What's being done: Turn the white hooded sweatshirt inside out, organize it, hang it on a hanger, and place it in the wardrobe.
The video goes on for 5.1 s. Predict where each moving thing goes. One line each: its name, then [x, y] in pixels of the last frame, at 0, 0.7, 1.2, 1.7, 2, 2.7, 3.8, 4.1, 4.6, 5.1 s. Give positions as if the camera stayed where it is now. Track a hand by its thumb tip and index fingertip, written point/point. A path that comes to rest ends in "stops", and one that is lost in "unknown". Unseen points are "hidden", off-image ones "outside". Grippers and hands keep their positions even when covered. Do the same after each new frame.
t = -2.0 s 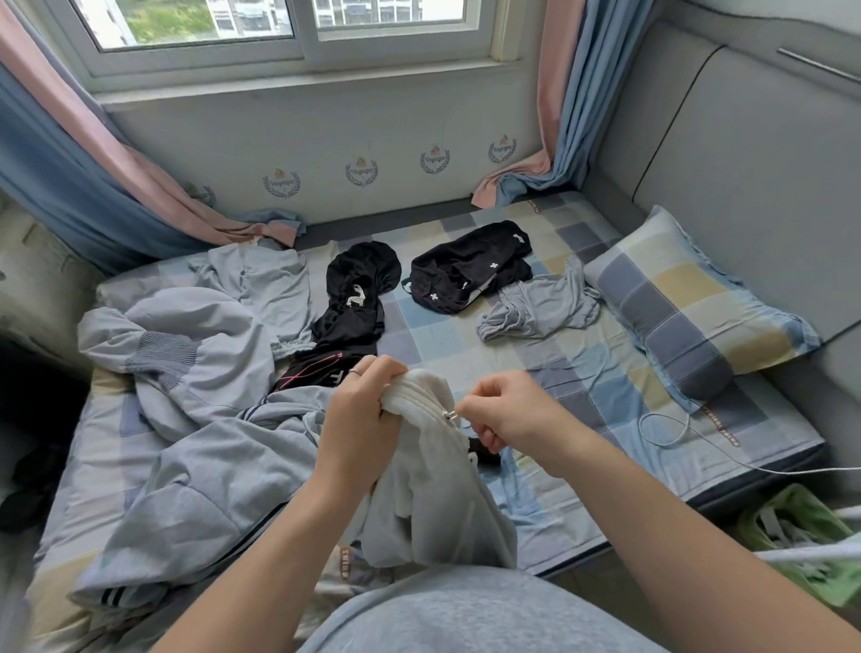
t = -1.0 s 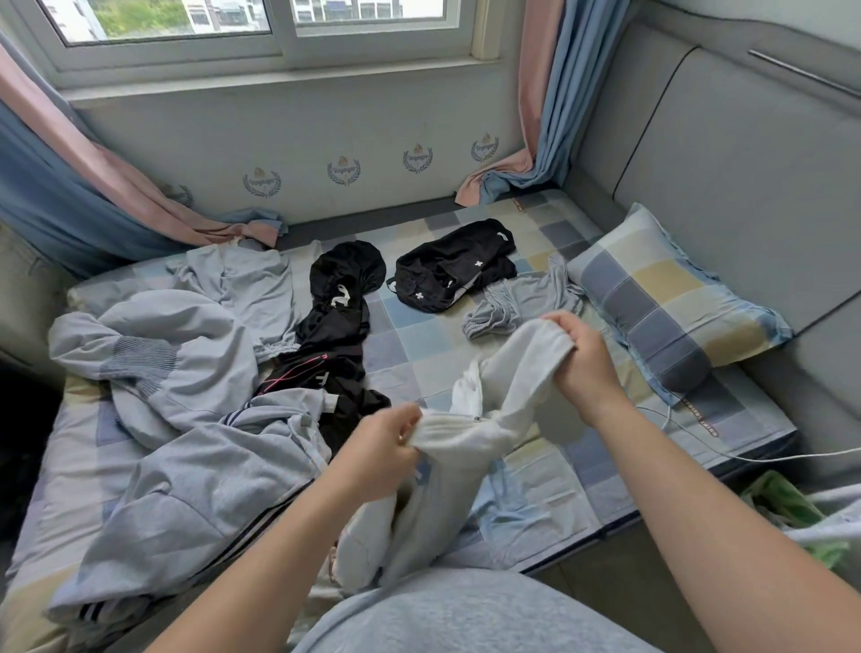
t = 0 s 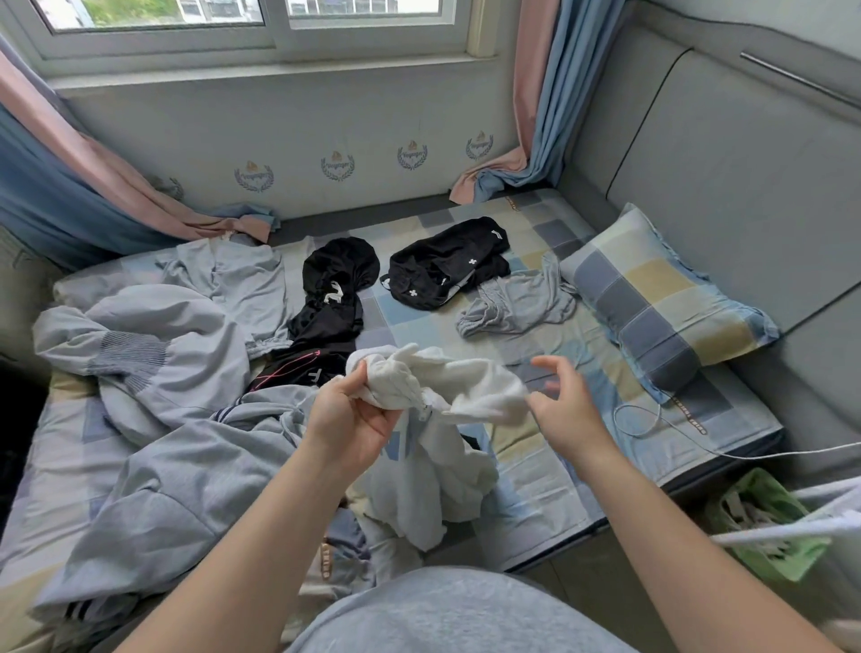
white hooded sweatshirt with blue letters: [430, 438] [456, 473] [585, 593] outside hidden hidden hidden hidden hidden hidden
left hand: [369, 366]/[398, 360] [422, 415]/[443, 414] [532, 523]/[550, 533] outside outside unknown
right hand: [527, 394]/[528, 367] [519, 473]/[507, 476] outside outside unknown

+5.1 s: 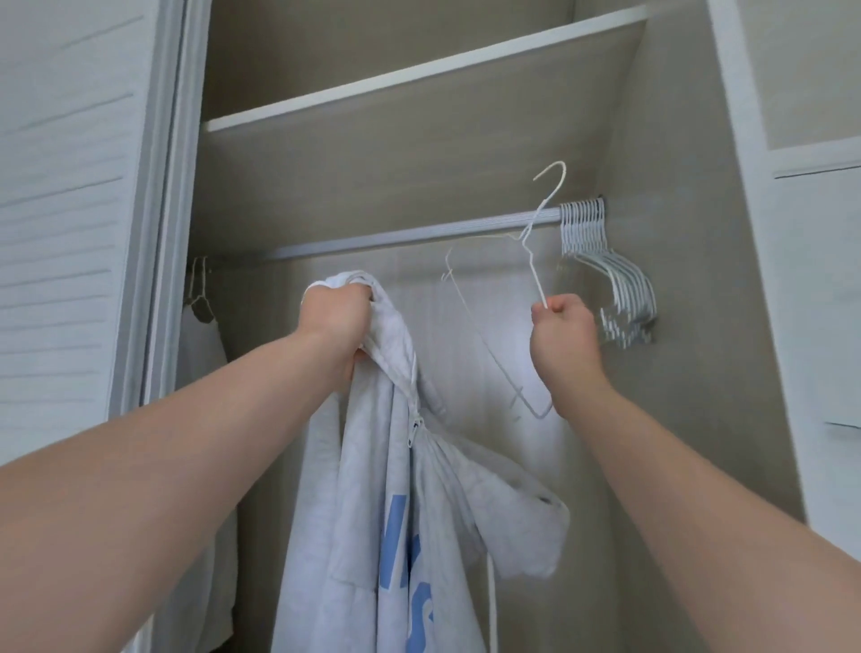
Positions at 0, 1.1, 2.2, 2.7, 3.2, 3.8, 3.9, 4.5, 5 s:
left hand: [359, 291]/[359, 290] outside unknown

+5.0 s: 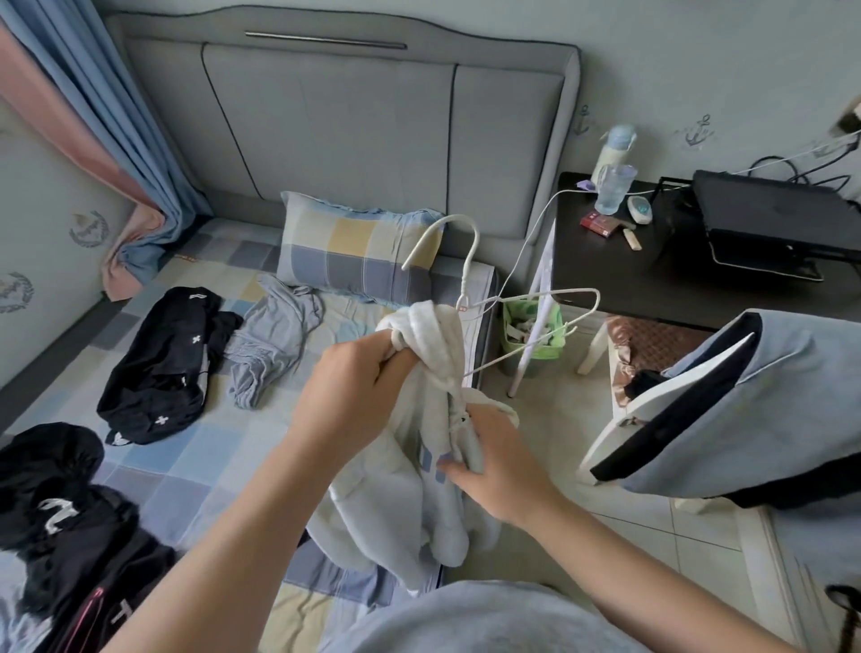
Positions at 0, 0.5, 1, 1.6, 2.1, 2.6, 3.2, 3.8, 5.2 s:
white hooded sweatshirt with blue letters: [410, 458] [405, 477] [401, 483] [423, 500] [459, 515] [443, 481] [438, 467] [441, 490] [420, 490]
white wire hanger: [468, 330] [458, 368] [403, 368] [466, 356] [475, 362] [480, 356] [462, 354] [431, 335] [419, 358]
left hand: [415, 349]/[376, 385] [392, 386]/[354, 418] [341, 420]/[299, 454] [397, 406]/[351, 443] [329, 367]/[298, 396] [284, 341]/[285, 381] [287, 315]/[303, 328] [304, 318]/[329, 298] [372, 357]/[353, 375]
right hand: [438, 460]/[443, 429] [481, 493]/[476, 474] [573, 402]/[542, 400] [483, 377]/[479, 388] [480, 381]/[472, 367] [489, 342]/[535, 377] [454, 350]/[494, 378] [420, 327]/[466, 357] [573, 384]/[552, 384]

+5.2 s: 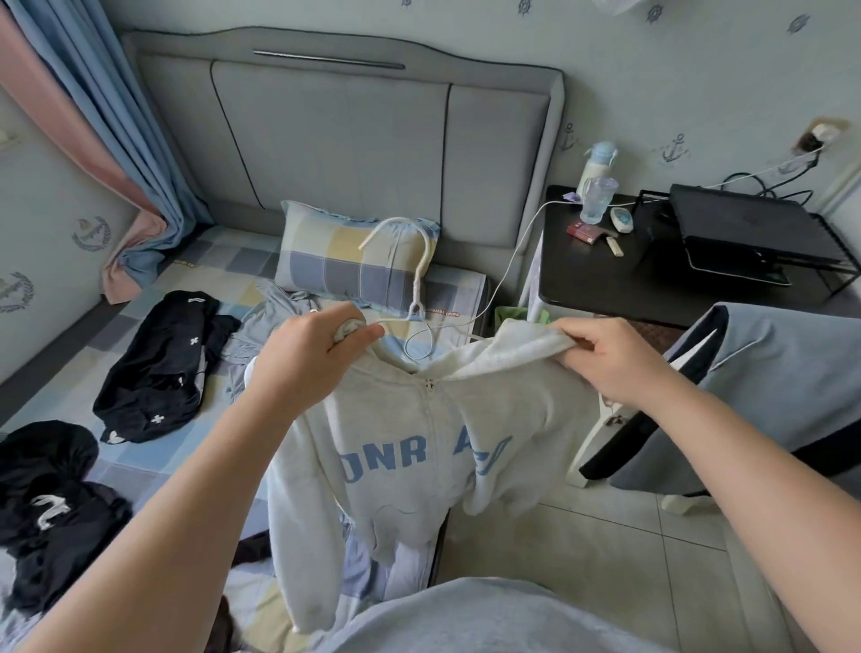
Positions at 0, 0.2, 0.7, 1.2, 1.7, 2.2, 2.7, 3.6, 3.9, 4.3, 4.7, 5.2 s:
white hooded sweatshirt with blue letters: [417, 444] [420, 444] [454, 443] [435, 424] [438, 402] [454, 416] [454, 453] [476, 434] [497, 442] [640, 491] outside outside
white wire hanger: [417, 327] [436, 356] [414, 292] [386, 272] [392, 280] [419, 272] [479, 342] [507, 314] [526, 327] [713, 383] outside outside
left hand: [375, 325]/[357, 342] [411, 356]/[388, 365] [372, 294]/[363, 309] [345, 281]/[336, 303] [355, 289]/[341, 300] [376, 279]/[366, 294] [441, 336]/[423, 329] [412, 297]/[417, 274] [481, 322]/[468, 296] [647, 360]/[627, 352] outside outside
right hand: [554, 353]/[535, 351] [544, 303]/[532, 317] [503, 314]/[477, 280] [545, 359]/[550, 362] [591, 282]/[590, 277] [579, 296]/[559, 304] [457, 355]/[488, 337] [476, 314]/[498, 346] [511, 321]/[540, 357] [756, 403]/[754, 381] outside outside

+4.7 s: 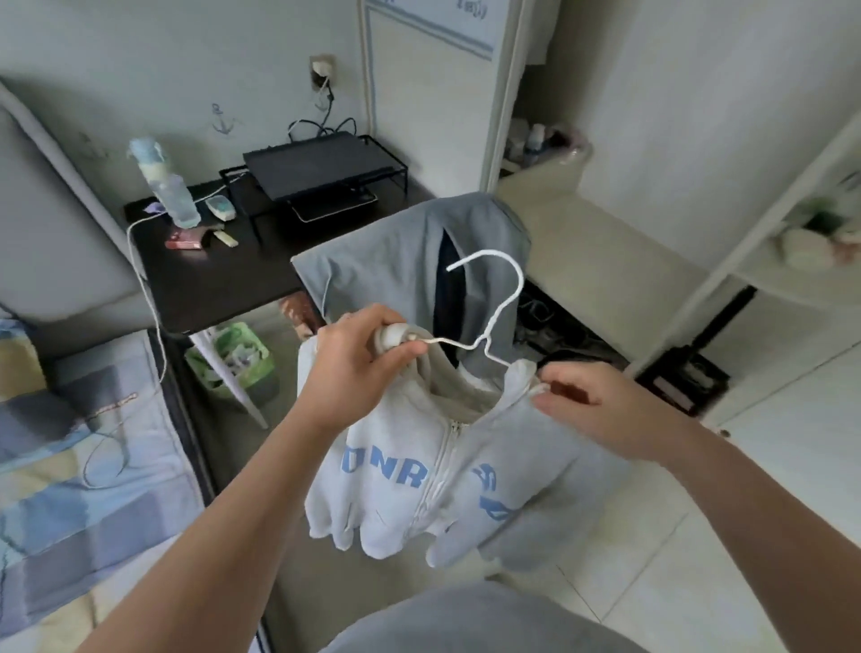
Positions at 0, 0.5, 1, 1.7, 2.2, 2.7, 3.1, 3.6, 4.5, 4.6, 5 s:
white hooded sweatshirt with blue letters: [451, 464] [682, 400] [698, 273] outside outside outside outside outside outside outside outside
white wire hanger: [478, 350] [709, 258] [769, 97] outside outside outside outside outside outside outside outside
left hand: [424, 343]/[408, 337] [604, 289]/[600, 267] [701, 252]/[698, 259] outside outside outside outside outside outside outside outside
right hand: [533, 395]/[561, 412] [697, 345]/[694, 354] [741, 178]/[728, 174] outside outside outside outside outside outside outside outside

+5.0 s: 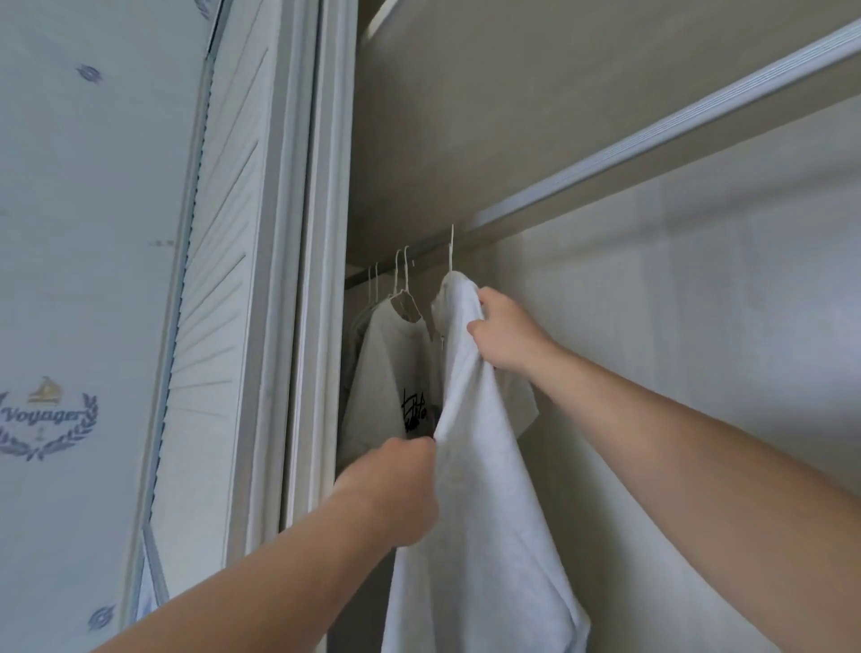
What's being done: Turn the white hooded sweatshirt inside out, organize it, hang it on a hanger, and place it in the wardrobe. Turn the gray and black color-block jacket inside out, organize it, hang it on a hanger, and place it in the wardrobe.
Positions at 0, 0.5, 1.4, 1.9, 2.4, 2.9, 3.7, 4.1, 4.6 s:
white hooded sweatshirt with blue letters: [478, 485] [425, 483] outside hidden hidden hidden hidden hidden hidden
white wire hanger: [451, 269] [413, 288] [391, 340] hidden hidden hidden hidden hidden hidden
left hand: [414, 480]/[424, 479] [374, 474]/[376, 467] outside unknown
right hand: [477, 320]/[465, 304] [416, 339]/[422, 320] outside/[358, 581] unknown

